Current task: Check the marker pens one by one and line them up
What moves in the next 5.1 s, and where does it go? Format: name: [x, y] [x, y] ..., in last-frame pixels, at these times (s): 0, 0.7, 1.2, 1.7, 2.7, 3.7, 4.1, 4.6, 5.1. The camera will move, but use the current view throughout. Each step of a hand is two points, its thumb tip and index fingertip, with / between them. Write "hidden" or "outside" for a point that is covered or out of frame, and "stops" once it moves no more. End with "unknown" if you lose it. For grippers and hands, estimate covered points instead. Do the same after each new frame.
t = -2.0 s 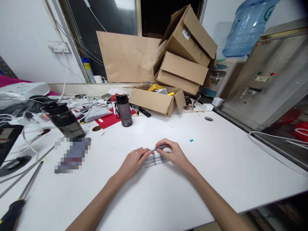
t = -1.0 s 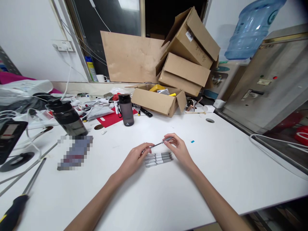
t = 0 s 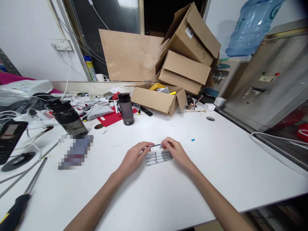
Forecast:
grey and black marker pen: [155, 146] [157, 145] [166, 137] [163, 135] [163, 134] [167, 135] [164, 133] stops
right hand: [164, 141]/[163, 148] [166, 140]/[165, 148] [175, 132]/[176, 142] [171, 134]/[171, 139] [172, 134]/[171, 138] [177, 131]/[177, 142] [173, 134]/[172, 137] stops

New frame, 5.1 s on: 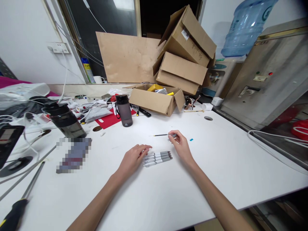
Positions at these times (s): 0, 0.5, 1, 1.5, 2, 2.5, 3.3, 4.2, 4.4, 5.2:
grey and black marker pen: [161, 135] [164, 134] [166, 136] [167, 137] [165, 136] [163, 135] [159, 137] [154, 144] [153, 143] [155, 142]
left hand: [147, 149]/[153, 150] [147, 149]/[152, 149] [148, 149]/[152, 150] [148, 149]/[152, 149] [148, 150]/[151, 147] [144, 143]/[147, 143] [145, 142]/[146, 141] [148, 146]/[150, 146] stops
right hand: [170, 135]/[169, 135] [172, 133]/[172, 138] [176, 131]/[175, 143] [177, 130]/[176, 144] [174, 132]/[174, 141] [171, 134]/[169, 135] [169, 136]/[168, 136] [165, 139]/[162, 142] [169, 136]/[164, 138] [169, 136]/[168, 134]

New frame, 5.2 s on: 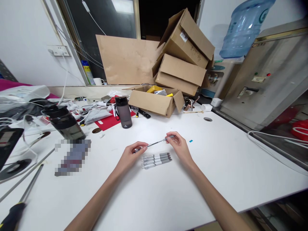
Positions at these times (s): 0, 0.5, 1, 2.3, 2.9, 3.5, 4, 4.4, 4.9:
grey and black marker pen: [154, 144] [153, 147] [152, 151] [152, 150] [153, 151] [152, 152] [149, 161] [171, 141] [178, 140]
left hand: [147, 147]/[148, 147] [149, 149]/[151, 149] [150, 152]/[152, 152] [149, 150]/[151, 149] [150, 152]/[152, 151] [150, 151]/[148, 141] [155, 154]/[159, 154] [148, 148]/[152, 149] [142, 148]/[147, 150]
right hand: [168, 137]/[167, 136] [161, 145]/[160, 143] [161, 144]/[158, 148] [160, 147]/[157, 147] [161, 146]/[157, 148] [159, 153]/[153, 154] [159, 147]/[155, 147] [179, 130]/[177, 131] [188, 129]/[188, 131]

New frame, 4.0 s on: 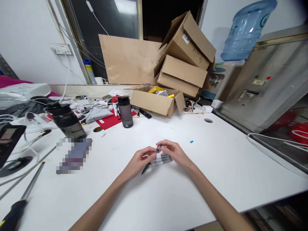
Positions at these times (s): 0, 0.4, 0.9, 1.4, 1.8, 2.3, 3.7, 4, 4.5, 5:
grey and black marker pen: [152, 160] [173, 141] [180, 141] [179, 141] [180, 140] [180, 140] [167, 145] [161, 152] [157, 142] [156, 151]
left hand: [157, 154]/[160, 154] [150, 148]/[154, 149] [143, 148]/[148, 150] [144, 149]/[149, 151] [144, 149]/[149, 151] [144, 150]/[149, 152] [149, 148]/[152, 146] [155, 153]/[156, 152] [144, 142]/[145, 143] [147, 150]/[147, 152]
right hand: [162, 147]/[157, 146] [181, 130]/[179, 131] [190, 130]/[190, 131] [191, 130]/[190, 131] [191, 130]/[191, 132] [192, 130]/[191, 131] [164, 145]/[161, 143] [160, 153]/[157, 151] [170, 138]/[166, 140] [166, 150]/[164, 150]

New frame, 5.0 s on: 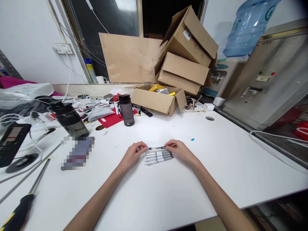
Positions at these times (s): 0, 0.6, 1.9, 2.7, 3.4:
grey and black marker pen: [157, 148] [157, 151] [157, 150] [157, 133] [155, 133]
bunch of grey and white marker pens: [158, 158] [158, 158] [158, 157] [157, 138] [156, 138]
left hand: [148, 147]/[148, 150] [147, 149]/[148, 153] [149, 144]/[150, 139] [148, 127]/[151, 125] [143, 129]/[145, 128]
right hand: [167, 147]/[165, 148] [168, 147]/[164, 150] [163, 140]/[159, 140] [162, 123]/[159, 124] [168, 125]/[165, 128]

